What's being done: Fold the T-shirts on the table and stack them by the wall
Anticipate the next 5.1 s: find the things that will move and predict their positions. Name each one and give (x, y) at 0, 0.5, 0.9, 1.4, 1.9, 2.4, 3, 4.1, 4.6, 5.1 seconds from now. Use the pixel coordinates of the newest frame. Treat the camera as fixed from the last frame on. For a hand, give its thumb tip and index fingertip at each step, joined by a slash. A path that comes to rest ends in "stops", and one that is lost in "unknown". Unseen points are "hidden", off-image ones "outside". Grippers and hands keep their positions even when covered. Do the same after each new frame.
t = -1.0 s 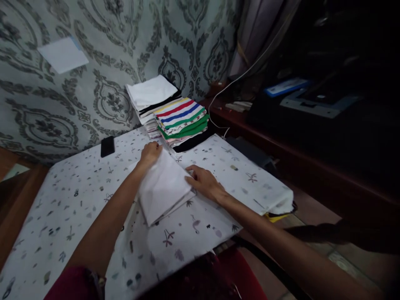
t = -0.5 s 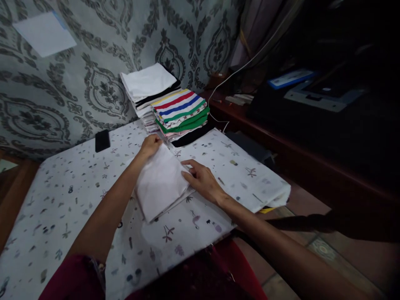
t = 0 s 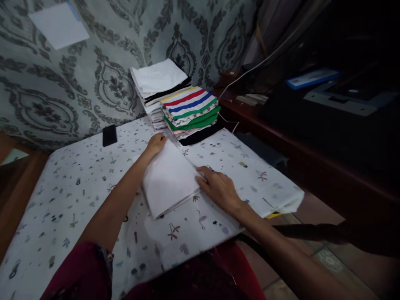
folded white T-shirt: (170, 178) (167, 175) (168, 175) (161, 175) (162, 176) (166, 179) (167, 179) (149, 187) (171, 77) (166, 70)
left hand: (165, 137)/(165, 140) (142, 149)/(137, 156) (145, 149)/(143, 154) (158, 216)/(150, 217) (155, 220)/(155, 222) (173, 167)/(173, 154) (150, 156)/(144, 146) (127, 195)/(124, 190) (139, 71)/(136, 61) (143, 71)/(142, 68)
right hand: (200, 177)/(197, 170) (142, 194)/(143, 174) (142, 197)/(143, 176) (149, 176)/(149, 166) (156, 176)/(153, 167) (201, 174)/(194, 169) (180, 170)/(176, 165) (158, 163)/(158, 161) (190, 55)/(190, 56) unknown

